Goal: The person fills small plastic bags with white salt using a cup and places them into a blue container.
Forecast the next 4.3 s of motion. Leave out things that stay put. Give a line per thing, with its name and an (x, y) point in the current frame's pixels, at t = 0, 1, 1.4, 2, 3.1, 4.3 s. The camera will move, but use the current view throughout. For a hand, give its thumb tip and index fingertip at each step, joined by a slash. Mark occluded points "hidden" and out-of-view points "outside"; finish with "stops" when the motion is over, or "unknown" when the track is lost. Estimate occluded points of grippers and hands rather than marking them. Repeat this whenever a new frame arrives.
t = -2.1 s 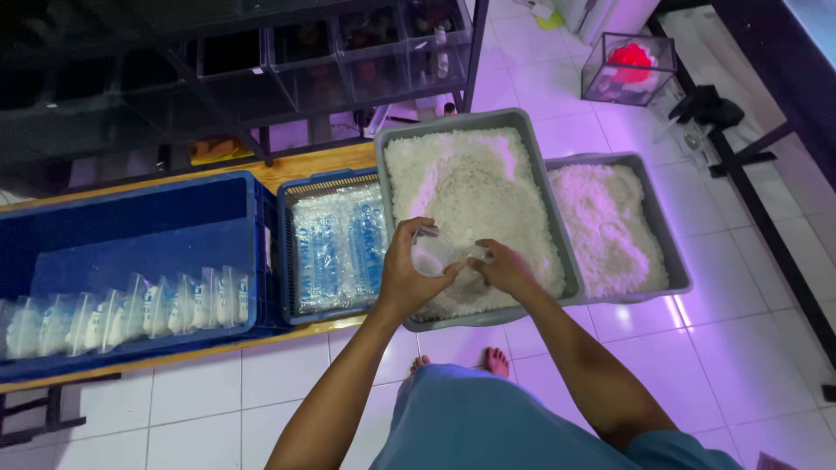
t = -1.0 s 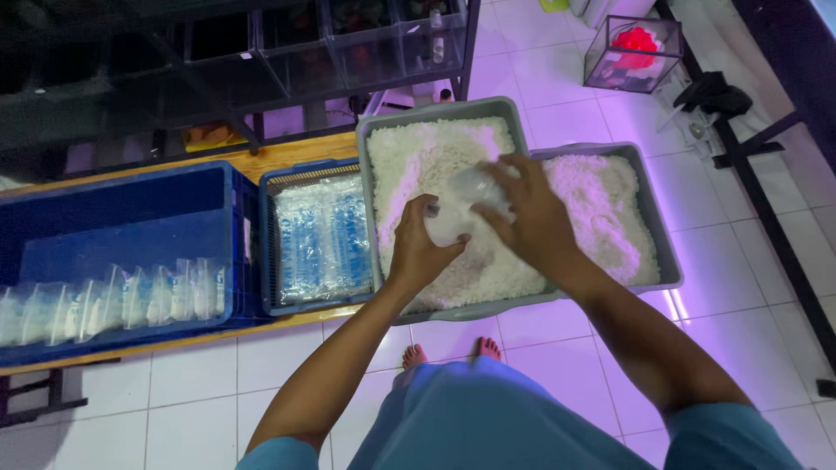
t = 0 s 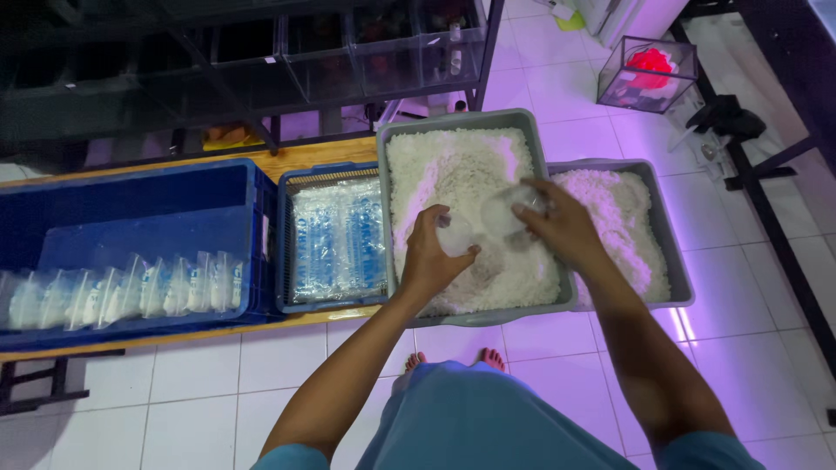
clear plastic cup: (511, 209) (494, 241) (471, 262) (519, 194) (470, 257) (517, 212)
small plastic bag with blue print: (455, 236) (457, 241) (439, 245) (478, 228) (442, 237) (461, 233)
left hand: (474, 250)/(444, 211) (481, 261)/(443, 203) (464, 256)/(432, 219) (496, 247)/(466, 205) (463, 249)/(435, 211) (479, 251)/(456, 214)
right hand: (516, 208)/(526, 180) (493, 250)/(495, 220) (467, 267)/(472, 250) (513, 208)/(528, 164) (465, 267)/(465, 247) (515, 225)/(519, 196)

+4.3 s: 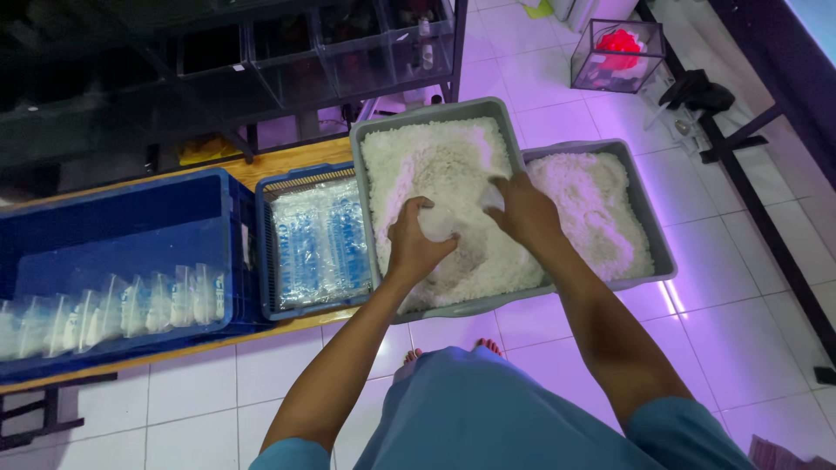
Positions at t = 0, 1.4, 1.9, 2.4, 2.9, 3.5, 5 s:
clear plastic cup: (491, 198) (470, 189) (466, 246) (501, 203) (465, 203) (475, 238) (475, 208)
right hand: (490, 212)/(493, 182) (470, 205)/(470, 164) (459, 257)/(454, 235) (498, 202)/(506, 181) (469, 218)/(459, 184) (477, 248)/(472, 227) (471, 224)/(477, 191)

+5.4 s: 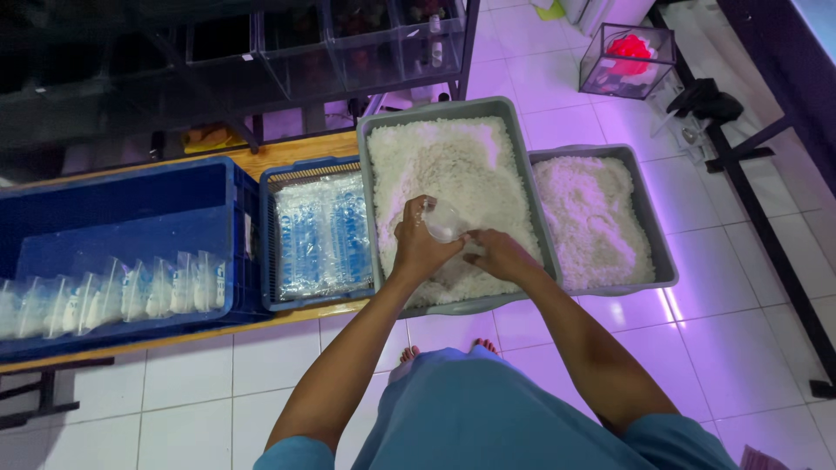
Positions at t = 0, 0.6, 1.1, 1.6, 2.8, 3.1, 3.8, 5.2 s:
clear plastic cup: (470, 245) (494, 182) (490, 187) (470, 245) (490, 189) (473, 248) (501, 182) (491, 200)
right hand: (461, 256)/(465, 234) (492, 190)/(505, 151) (485, 196)/(495, 164) (460, 258)/(461, 240) (487, 201)/(494, 169) (471, 261)/(473, 237) (499, 188)/(512, 152) (493, 198)/(499, 175)

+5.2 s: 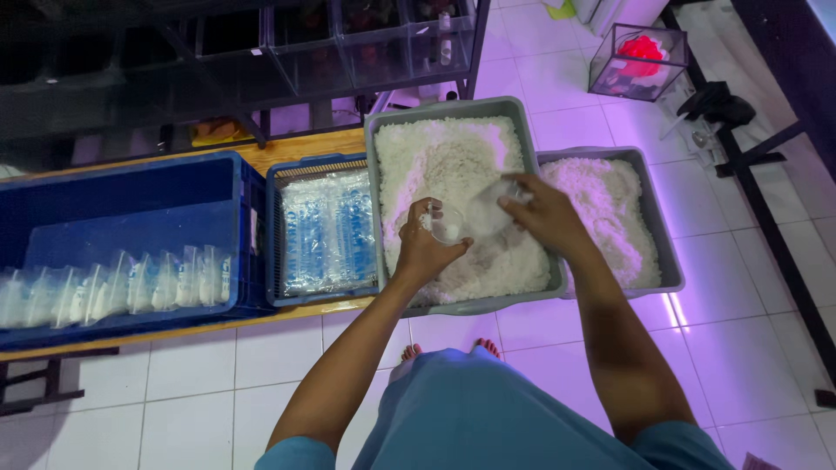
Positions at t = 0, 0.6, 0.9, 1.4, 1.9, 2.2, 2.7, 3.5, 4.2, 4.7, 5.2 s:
clear plastic cup: (498, 201) (474, 195) (475, 208) (484, 242) (488, 185) (469, 202) (469, 240) (501, 184) (496, 212) hidden hidden
small plastic bag with blue print: (447, 225) (452, 224) (449, 228) (448, 227) (451, 225) (452, 228) (447, 228) (457, 224) (447, 222) (484, 190) (510, 213)
left hand: (467, 245)/(436, 204) (471, 244)/(441, 204) (467, 244)/(438, 205) (465, 245)/(435, 205) (472, 244)/(442, 202) (472, 245)/(439, 203) (466, 244)/(436, 206) (477, 241)/(446, 202) (464, 238)/(440, 205) (501, 184)/(463, 124) (442, 249)/(439, 239)
right hand: (499, 199)/(506, 176) (479, 211)/(475, 173) (475, 220)/(479, 189) (479, 247)/(480, 231) (486, 200)/(496, 157) (476, 221)/(474, 184) (463, 250)/(462, 227) (501, 192)/(517, 156) (490, 232)/(509, 192) (459, 216)/(496, 170) (484, 238)/(516, 200)

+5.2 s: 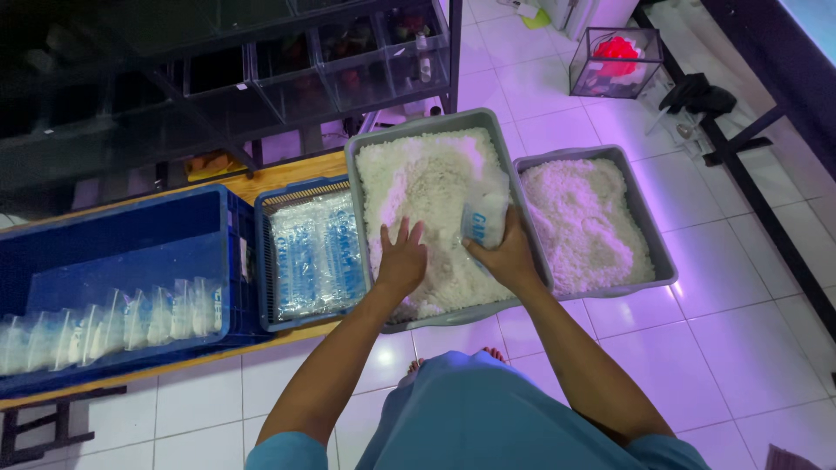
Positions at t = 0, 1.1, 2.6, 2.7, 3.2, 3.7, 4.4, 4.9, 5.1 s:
small plastic bag with blue print: (485, 219) (455, 258) (455, 263) stops
left hand: (425, 260)/(422, 251) (429, 248)/(427, 250) (439, 255)/(439, 251) stops
right hand: (461, 246)/(490, 207) (483, 242)/(481, 236) (473, 249)/(471, 247) (470, 250)/(469, 246) (472, 249)/(474, 249) (465, 248)/(467, 248) (456, 253)/(459, 251) stops

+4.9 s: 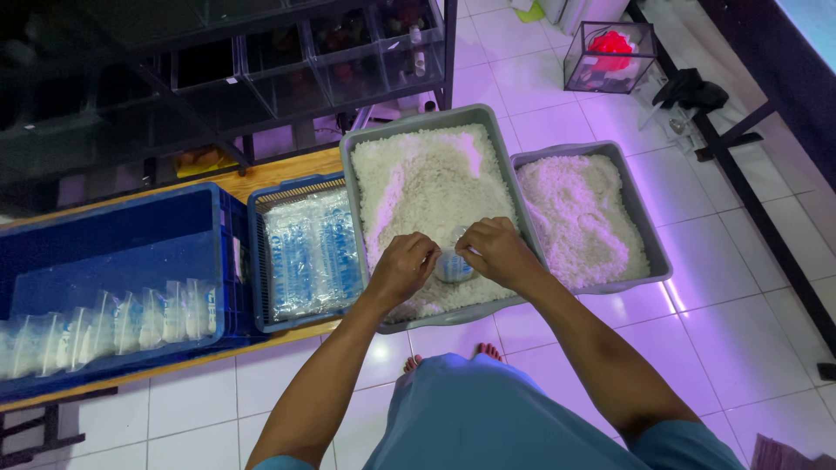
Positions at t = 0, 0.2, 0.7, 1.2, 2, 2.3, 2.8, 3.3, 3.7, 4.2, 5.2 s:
small plastic bag with blue print: (452, 265) (453, 265) (455, 264) (455, 264) (456, 257) (463, 257) (465, 256) (462, 248) (448, 245) (356, 272) (147, 342)
left hand: (437, 254)/(437, 253) (438, 252)/(438, 250) (445, 253)/(446, 249) (448, 251)/(447, 247) (440, 244)/(443, 248) (452, 251)/(452, 246) (454, 246)/(457, 246) (446, 269)/(448, 213) (467, 268)/(458, 238) (360, 299)/(361, 266) (172, 361)/(173, 343)
right hand: (461, 253)/(463, 252) (461, 252)/(463, 251) (459, 249)/(464, 249) (457, 246)/(463, 247) (465, 243)/(470, 241) (472, 239)/(476, 242) (475, 236)/(471, 242) (477, 223)/(471, 230) (458, 215)/(458, 218) (344, 283)/(361, 237) (106, 360)/(144, 318)

